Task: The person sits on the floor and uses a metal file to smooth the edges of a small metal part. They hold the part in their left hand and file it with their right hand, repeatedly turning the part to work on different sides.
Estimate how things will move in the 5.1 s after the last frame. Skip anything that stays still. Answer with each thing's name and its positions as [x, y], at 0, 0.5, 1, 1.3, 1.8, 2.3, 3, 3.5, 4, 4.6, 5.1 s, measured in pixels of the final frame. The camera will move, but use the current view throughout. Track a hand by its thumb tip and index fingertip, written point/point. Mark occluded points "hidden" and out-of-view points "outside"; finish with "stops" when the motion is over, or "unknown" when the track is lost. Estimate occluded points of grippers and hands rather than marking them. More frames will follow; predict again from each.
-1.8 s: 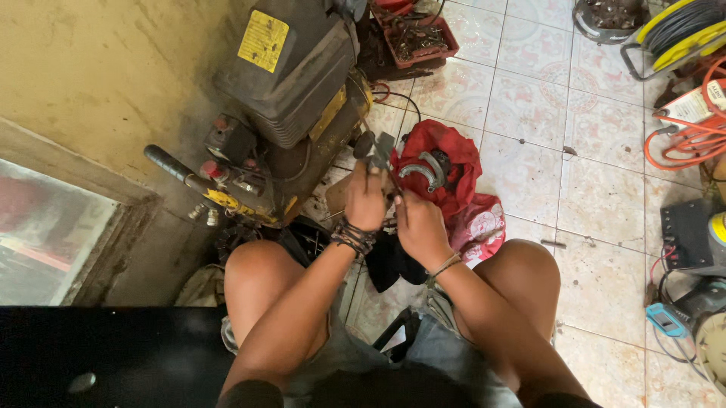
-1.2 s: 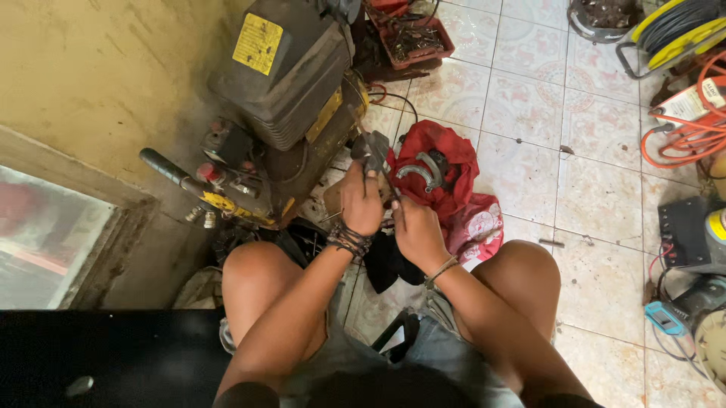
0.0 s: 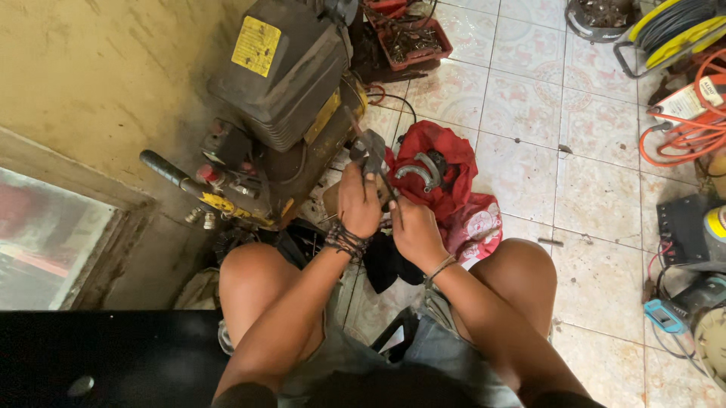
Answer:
curved grey metal brake shoe: [372, 152] [388, 163] [387, 163] [376, 153] [390, 163] [385, 163] [351, 143] [388, 142] [400, 152] [393, 154] [400, 157]
long thin metal file blade: [373, 159] [376, 141] [377, 141] [376, 158] [376, 137] [375, 139] [371, 168] [428, 134] [394, 137] [382, 144] [387, 136]
left hand: [367, 171]/[367, 163] [386, 183]/[380, 176] [380, 176]/[379, 171] [373, 175]/[369, 167] [383, 182]/[384, 185] [380, 181]/[379, 171] [347, 161]/[337, 154] [374, 168]/[376, 151] [389, 179]/[387, 159] [380, 170]/[382, 160] [391, 180]/[394, 166]
right hand: [392, 202]/[398, 217] [395, 195]/[399, 209] [395, 195]/[398, 209] [392, 199]/[398, 213] [396, 194]/[401, 208] [393, 196]/[397, 210] [397, 212]/[402, 227] [427, 184]/[421, 208] [410, 190]/[415, 206] [400, 196]/[404, 212] [403, 191]/[403, 205]

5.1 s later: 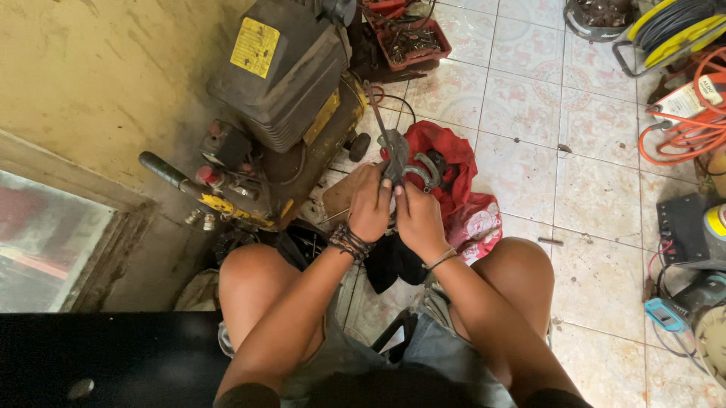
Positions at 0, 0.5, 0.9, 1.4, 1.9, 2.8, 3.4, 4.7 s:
curved grey metal brake shoe: [396, 155] [394, 152] [361, 141] [382, 156] [377, 155] [345, 150] [392, 150] [398, 141]
long thin metal file blade: [383, 134] [381, 131] [375, 170] [380, 159] [380, 168] [422, 138] [400, 138] [395, 138]
left hand: [388, 178]/[390, 164] [386, 174]/[389, 160] [354, 160]/[360, 164] [373, 171]/[375, 158] [368, 170]/[369, 159] [341, 157]/[334, 150] [386, 174]/[379, 151] [391, 148]/[394, 142]
right hand: [399, 189]/[400, 203] [400, 188]/[402, 203] [390, 204]/[397, 219] [391, 195]/[398, 209] [391, 196]/[393, 209] [430, 190]/[424, 209] [416, 190]/[422, 208] [412, 187]/[416, 200]

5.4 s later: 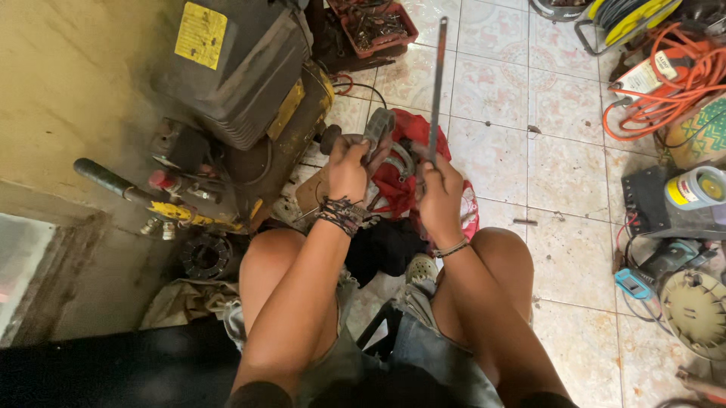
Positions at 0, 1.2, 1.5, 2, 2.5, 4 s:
curved grey metal brake shoe: [377, 130] [378, 135] [377, 131] [388, 154] [351, 137] [389, 121]
long thin metal file blade: [437, 96] [374, 120] [371, 116] [375, 118] [346, 130] [376, 91]
left hand: [368, 144]/[362, 147] [374, 147]/[371, 146] [371, 142]/[368, 140] [379, 167]/[380, 164] [346, 153]/[342, 153] [369, 154]/[372, 154]
right hand: [430, 170]/[414, 164] [406, 192]/[390, 153] [405, 198]/[391, 157] [402, 190]/[389, 147] [381, 200]/[363, 160] [410, 173]/[402, 138]

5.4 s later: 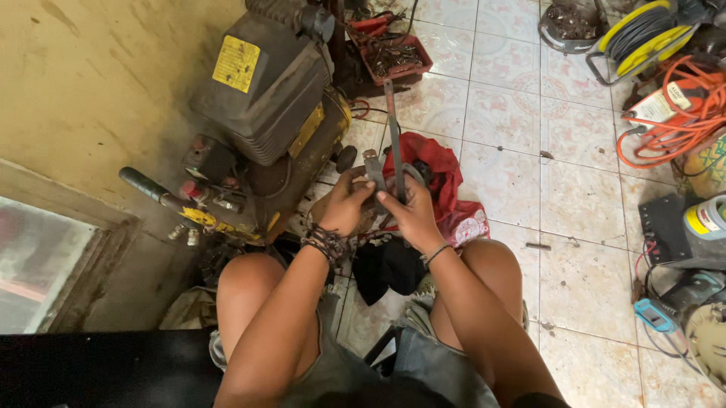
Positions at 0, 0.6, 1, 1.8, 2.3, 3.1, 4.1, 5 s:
curved grey metal brake shoe: [374, 172] [377, 143] [366, 127] [376, 147] [365, 140] [296, 118] [334, 135] [354, 126]
long thin metal file blade: [395, 142] [430, 145] [395, 103] [368, 129] [363, 131] [371, 137] [380, 133] [352, 110]
left hand: [368, 180]/[365, 170] [379, 160]/[378, 149] [371, 152]/[364, 136] [376, 160]/[373, 149] [364, 156]/[359, 144] [308, 119]/[281, 108] [336, 144]/[338, 144] [362, 147]/[353, 136]
right hand: [381, 192]/[387, 187] [437, 160]/[408, 172] [414, 129]/[395, 162] [396, 160]/[397, 187] [392, 161]/[397, 187] [399, 164]/[404, 185] [405, 161]/[398, 173] [390, 175]/[375, 142]

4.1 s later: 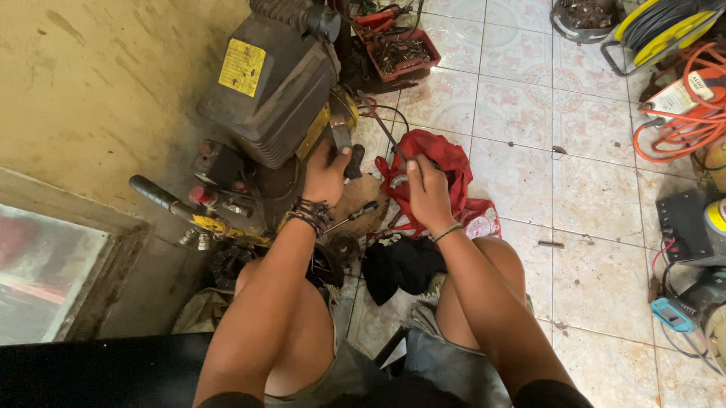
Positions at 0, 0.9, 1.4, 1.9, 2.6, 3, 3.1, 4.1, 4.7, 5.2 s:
curved grey metal brake shoe: [341, 138] [361, 128] [359, 130] [362, 134] [371, 134] [333, 134] [347, 138] [370, 133] [347, 144] [335, 141]
long thin metal file blade: [388, 135] [360, 113] [358, 117] [356, 119] [366, 112] [340, 139] [349, 126] [365, 111] [345, 137] [342, 147]
left hand: [344, 147]/[346, 147] [370, 149]/[361, 138] [373, 149]/[360, 132] [355, 141]/[350, 129] [371, 148]/[371, 143] [324, 131]/[307, 126] [346, 140]/[331, 133] [373, 153]/[371, 144] [334, 139]/[337, 134] [316, 133]/[322, 138]
right hand: [414, 163]/[407, 175] [399, 179]/[384, 146] [398, 183]/[384, 149] [397, 186]/[381, 150] [396, 185]/[386, 148] [378, 196]/[360, 163] [382, 193]/[367, 158] [395, 184]/[383, 148] [380, 197]/[361, 162] [384, 201]/[362, 167]

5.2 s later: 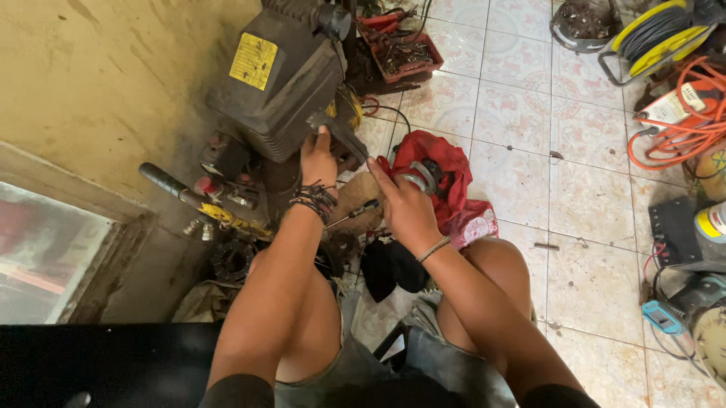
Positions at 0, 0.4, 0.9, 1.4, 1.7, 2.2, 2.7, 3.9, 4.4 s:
curved grey metal brake shoe: [343, 136] [359, 140] [358, 143] [337, 134] [358, 140] [359, 146] [349, 142] [317, 135] [365, 139]
long thin metal file blade: [351, 142] [357, 127] [359, 132] [351, 145] [361, 133] [357, 135] [351, 136] [339, 152] [362, 122]
left hand: [324, 128]/[329, 133] [354, 128]/[344, 134] [353, 139]/[342, 136] [320, 125]/[313, 129] [350, 137]/[342, 135] [347, 142]/[342, 145] [334, 135]/[336, 142] [285, 128]/[301, 140] [363, 144]/[357, 136]
right hand: [390, 196]/[370, 161] [394, 192]/[376, 155] [394, 196]/[378, 161] [395, 200]/[373, 165] [394, 196]/[379, 158] [394, 197]/[377, 159] [389, 198]/[370, 164] [383, 202]/[360, 175] [395, 189]/[382, 150]

